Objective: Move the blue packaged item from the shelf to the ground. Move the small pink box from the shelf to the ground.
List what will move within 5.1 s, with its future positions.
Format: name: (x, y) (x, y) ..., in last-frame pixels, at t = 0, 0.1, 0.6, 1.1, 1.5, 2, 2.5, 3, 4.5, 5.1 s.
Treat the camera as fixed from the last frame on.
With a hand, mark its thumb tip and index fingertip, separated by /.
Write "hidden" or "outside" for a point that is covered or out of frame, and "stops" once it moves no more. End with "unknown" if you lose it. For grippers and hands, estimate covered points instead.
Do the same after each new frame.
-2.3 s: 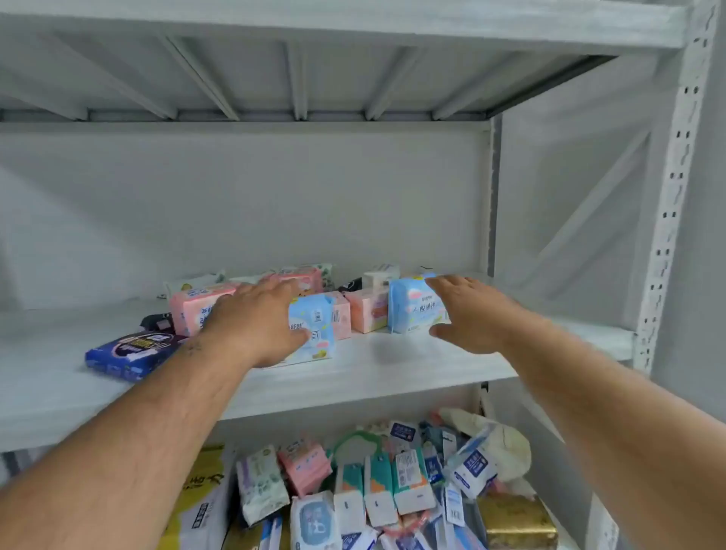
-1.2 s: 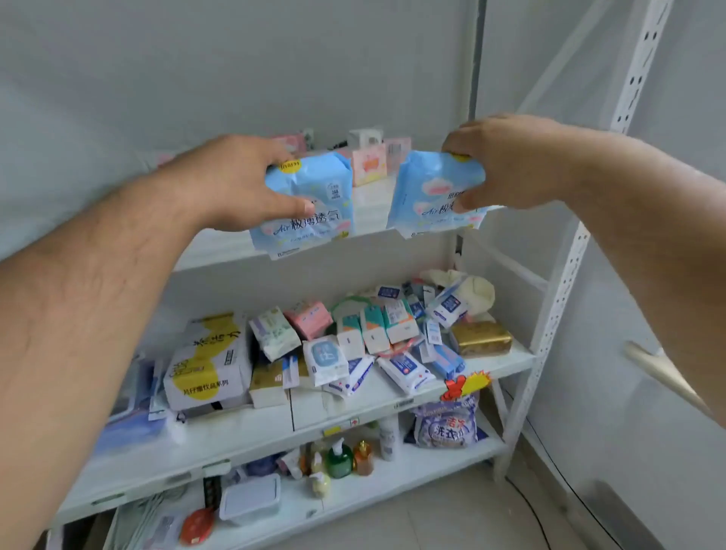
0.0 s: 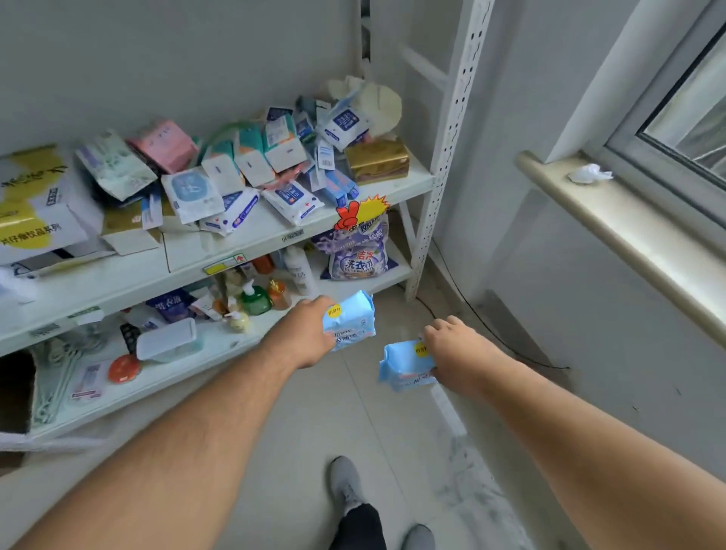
light blue soft pack: (351, 320) (349, 314) (364, 321) (360, 334) (360, 326) stops
light blue soft pack: (408, 364) (403, 360) (382, 346) (367, 350) (360, 342) stops
left hand: (331, 333)/(331, 305) (332, 325)/(334, 301) (354, 327)/(351, 317) (350, 340)/(352, 333) (353, 333)/(352, 322) (350, 334)/(351, 321) (344, 341)/(344, 326) (321, 305)/(316, 277) outside outside
right hand: (432, 362)/(425, 340) (432, 355)/(422, 338) (392, 345)/(390, 333) (378, 349)/(376, 339) (369, 343)/(368, 331) (375, 345)/(371, 332) (373, 348)/(374, 331) (360, 309)/(362, 274) outside outside

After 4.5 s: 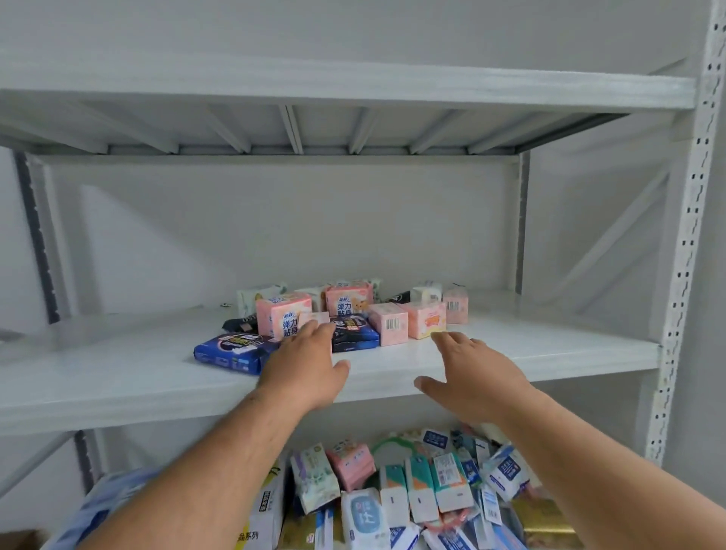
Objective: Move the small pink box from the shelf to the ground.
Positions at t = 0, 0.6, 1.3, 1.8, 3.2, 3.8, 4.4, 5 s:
small pink box: (314, 321) (324, 318) (326, 309) (321, 365) outside outside outside outside
small pink box: (389, 323) (389, 314) (393, 303) (414, 375) outside outside outside outside
left hand: (349, 357)/(332, 318) (346, 324)/(306, 311) (312, 297)/(303, 304) (295, 332)/(299, 347) outside outside outside outside
right hand: (414, 375)/(431, 330) (379, 308)/(404, 303) (407, 289)/(416, 295) (437, 337)/(427, 357) outside outside outside outside

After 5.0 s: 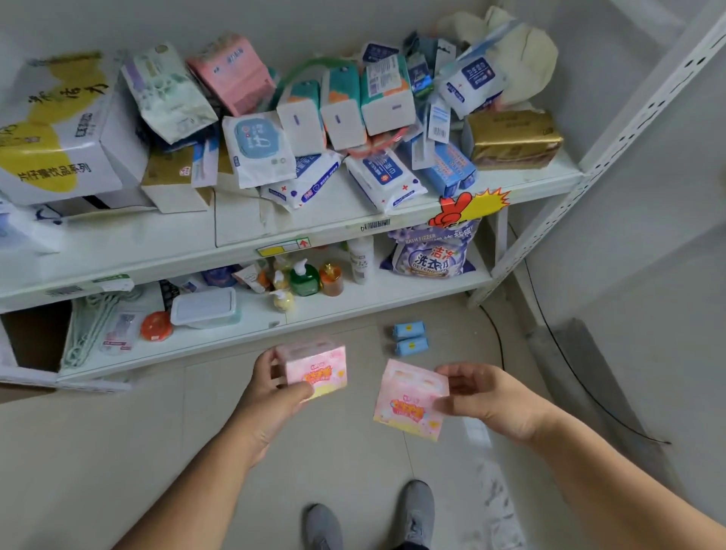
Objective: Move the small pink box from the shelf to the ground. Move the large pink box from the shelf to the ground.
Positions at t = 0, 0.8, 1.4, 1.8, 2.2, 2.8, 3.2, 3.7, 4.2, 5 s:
small pink box: (314, 369) (367, 347) (372, 341) (374, 342) (370, 349) stops
small pink box: (412, 399) (376, 362) stops
left hand: (313, 391)/(298, 355) (358, 354)/(358, 337) (363, 344)/(363, 328) (368, 349)/(366, 332) (364, 351)/(363, 332) (344, 336)/(329, 270) (143, 417)/(98, 215) unknown
right hand: (438, 414)/(431, 387) (392, 368)/(385, 356) (386, 361)/(385, 347) (378, 361)/(379, 352) (375, 367)/(382, 352) (366, 330)/(380, 262) (254, 387)/(300, 200) unknown

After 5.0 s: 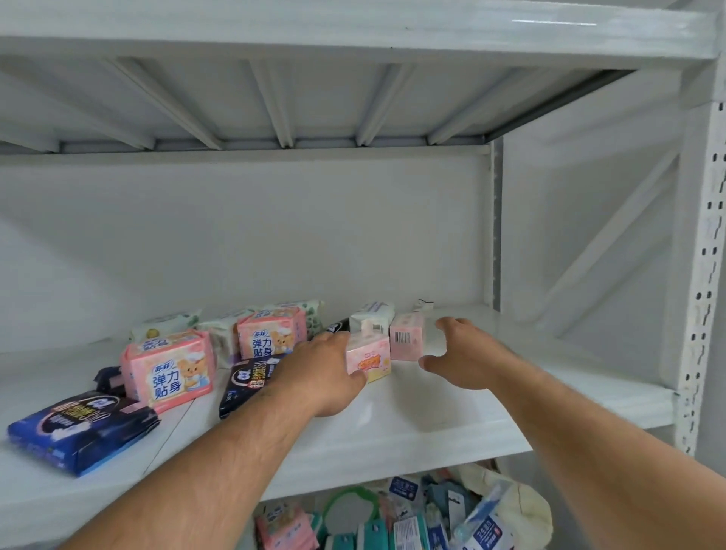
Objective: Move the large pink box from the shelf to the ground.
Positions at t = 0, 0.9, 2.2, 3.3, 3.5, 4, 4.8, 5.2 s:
small pink box: (368, 356) (356, 376) (335, 392) (292, 548) outside outside outside outside
small pink box: (408, 337) (411, 355) (411, 383) outside outside outside outside outside
left hand: (367, 368)/(349, 332) (354, 377)/(342, 343) (332, 393)/(321, 376) outside/(264, 510) outside outside outside outside
right hand: (423, 355)/(434, 323) (400, 352)/(416, 327) (417, 376)/(413, 356) outside unknown

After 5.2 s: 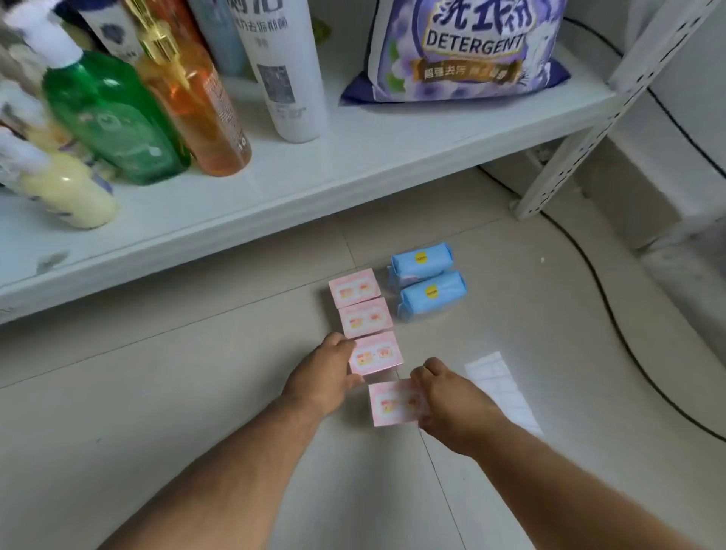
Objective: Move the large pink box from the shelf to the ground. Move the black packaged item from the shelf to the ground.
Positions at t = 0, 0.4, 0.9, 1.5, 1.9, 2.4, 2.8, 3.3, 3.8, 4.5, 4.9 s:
small pink box: (397, 403) (386, 389) stops
left hand: (362, 374)/(357, 345) (359, 369)/(358, 345) (342, 388)/(344, 343) unknown
right hand: (425, 412)/(418, 389) (417, 397)/(407, 375) (415, 401)/(419, 362) unknown

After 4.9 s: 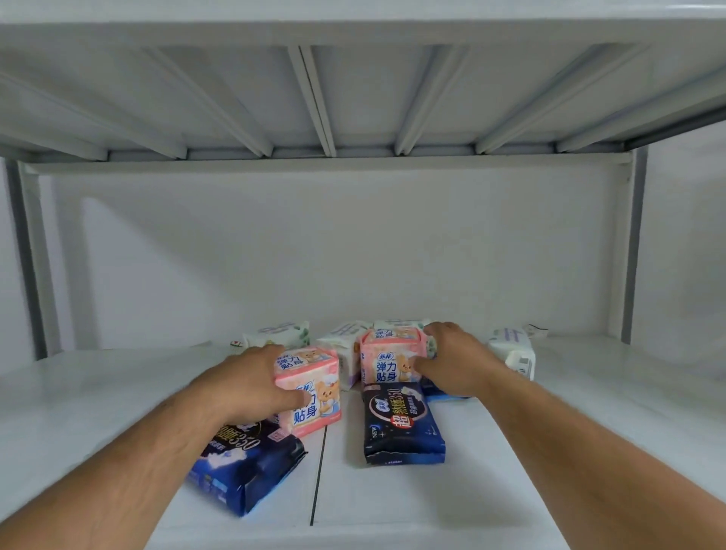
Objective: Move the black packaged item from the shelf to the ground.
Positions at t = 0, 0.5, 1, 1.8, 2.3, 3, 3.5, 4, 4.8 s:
large pink pack with bear print: (306, 390) (308, 393) (316, 392) (315, 371) outside hidden outside outside outside
large pink pack with bear print: (392, 356) (389, 360) (387, 360) (496, 353) hidden hidden hidden outside outside
left hand: (308, 397)/(285, 348) (306, 396)/(287, 344) (308, 396)/(289, 340) (311, 430)/(304, 329) unknown
right hand: (412, 360)/(421, 333) (395, 368)/(411, 338) (394, 373)/(406, 334) (555, 396)/(549, 291) unknown

